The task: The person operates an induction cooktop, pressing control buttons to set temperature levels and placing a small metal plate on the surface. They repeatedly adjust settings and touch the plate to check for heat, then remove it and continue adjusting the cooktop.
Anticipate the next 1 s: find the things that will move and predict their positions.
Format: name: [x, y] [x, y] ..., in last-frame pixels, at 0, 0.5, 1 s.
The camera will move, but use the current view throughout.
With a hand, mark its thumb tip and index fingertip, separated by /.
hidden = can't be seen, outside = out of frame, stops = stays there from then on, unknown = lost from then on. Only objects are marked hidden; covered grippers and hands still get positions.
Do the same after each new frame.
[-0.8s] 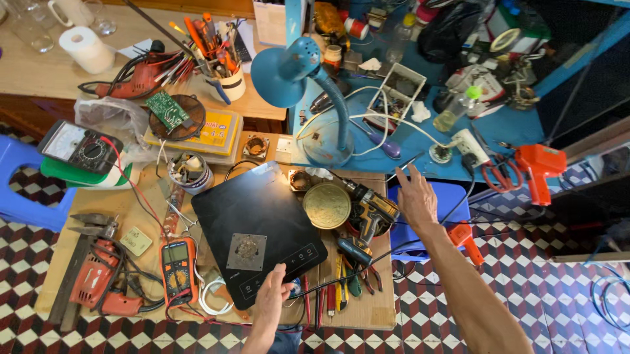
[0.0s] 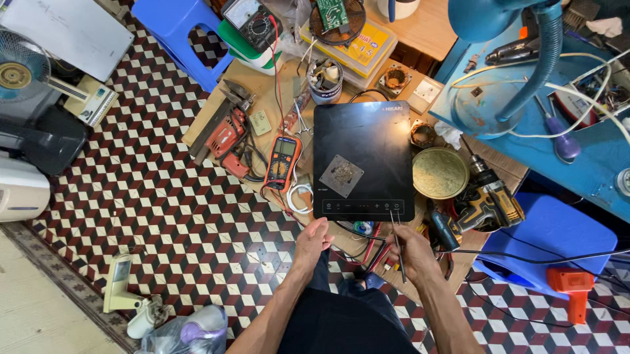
square metal plate: [342, 176] [342, 176] [310, 177]
metal tweezers: [398, 246] [359, 204] [293, 213]
left hand: [323, 222]/[326, 219] [295, 185]/[296, 180] [286, 180]/[290, 176]
right hand: [395, 220]/[386, 221] [356, 212]/[359, 216] [293, 228]/[293, 231]

